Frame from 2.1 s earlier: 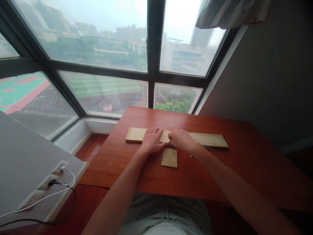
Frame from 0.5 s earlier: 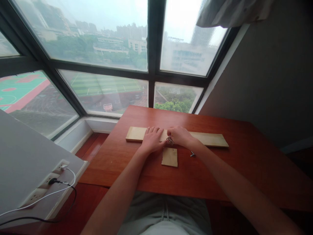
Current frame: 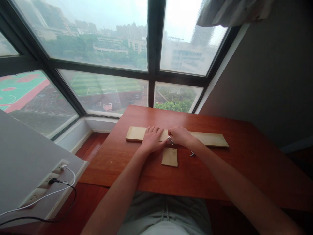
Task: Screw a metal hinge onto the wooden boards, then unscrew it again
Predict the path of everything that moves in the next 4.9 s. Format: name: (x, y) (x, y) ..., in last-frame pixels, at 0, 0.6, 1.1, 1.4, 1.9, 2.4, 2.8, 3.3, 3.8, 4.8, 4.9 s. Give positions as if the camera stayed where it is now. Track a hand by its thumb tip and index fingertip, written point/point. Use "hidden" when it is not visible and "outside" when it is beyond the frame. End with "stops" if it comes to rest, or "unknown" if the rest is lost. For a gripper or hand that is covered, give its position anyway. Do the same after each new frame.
metal hinge: (170, 140) (170, 140) (170, 140) (170, 140) (170, 140) (170, 140) (170, 140) (170, 140) (173, 140) (177, 142) (179, 144)
yellow and black screwdriver: hidden hidden hidden hidden hidden (214, 154) (200, 134) (208, 126) (212, 131) (207, 132) (207, 132)
single metal screw: (171, 139) (187, 139) (189, 147) (190, 152) (188, 151) stops
left hand: (167, 141)/(164, 130) (168, 141)/(164, 130) (168, 141)/(163, 130) (168, 141)/(163, 130) (168, 140)/(163, 130) (167, 141)/(163, 130) (167, 141)/(163, 130) (168, 138)/(169, 132) (170, 143)/(172, 143) (172, 144)/(173, 145) (175, 146)/(175, 147)
right hand: (168, 141)/(170, 137) (188, 140)/(186, 141) (192, 150)/(191, 152) (191, 151)/(192, 152) (193, 153)/(192, 153) (203, 133)/(199, 121) (209, 120)/(206, 123) (208, 131)/(205, 129) (208, 133)/(207, 132) (203, 135)/(203, 134) (203, 135)/(203, 134)

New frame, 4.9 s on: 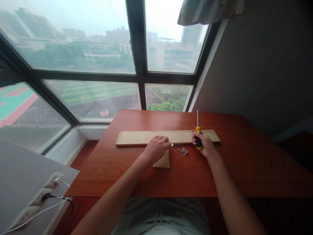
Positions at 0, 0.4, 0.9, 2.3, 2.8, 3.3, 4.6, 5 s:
metal hinge: (171, 144) (176, 152) (176, 153) (175, 153) (173, 151) stops
left hand: (167, 147)/(168, 148) (172, 153)/(172, 154) (172, 156)/(172, 156) (172, 154)/(173, 154) (167, 166)/(166, 158) (163, 167)/(163, 158) (173, 144)/(171, 136) (169, 141)/(168, 134)

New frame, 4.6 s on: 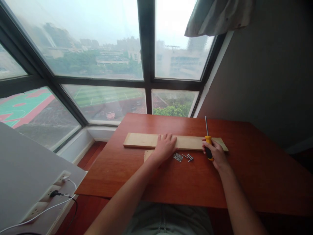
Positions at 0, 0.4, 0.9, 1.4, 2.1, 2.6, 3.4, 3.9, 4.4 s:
long wooden board: (176, 142) (172, 140) (155, 134) (138, 131) stops
yellow and black screwdriver: (208, 139) (207, 139) (206, 139) (205, 140) (204, 141) (202, 141) (200, 142) (198, 142) (174, 139)
left hand: (178, 149)/(176, 141) (174, 146)/(173, 138) (158, 138)/(158, 132) (145, 133)/(144, 127) (154, 157)/(153, 148) (156, 151)/(159, 144) (174, 148)/(174, 149) (147, 139)/(148, 140) (159, 142)/(156, 144)
right hand: (203, 142)/(203, 140) (202, 142)/(202, 140) (201, 142)/(201, 141) (201, 144)/(201, 142) (199, 144)/(199, 143) (197, 144)/(197, 143) (195, 145)/(195, 144) (195, 145)/(195, 145) (176, 144)/(173, 141)

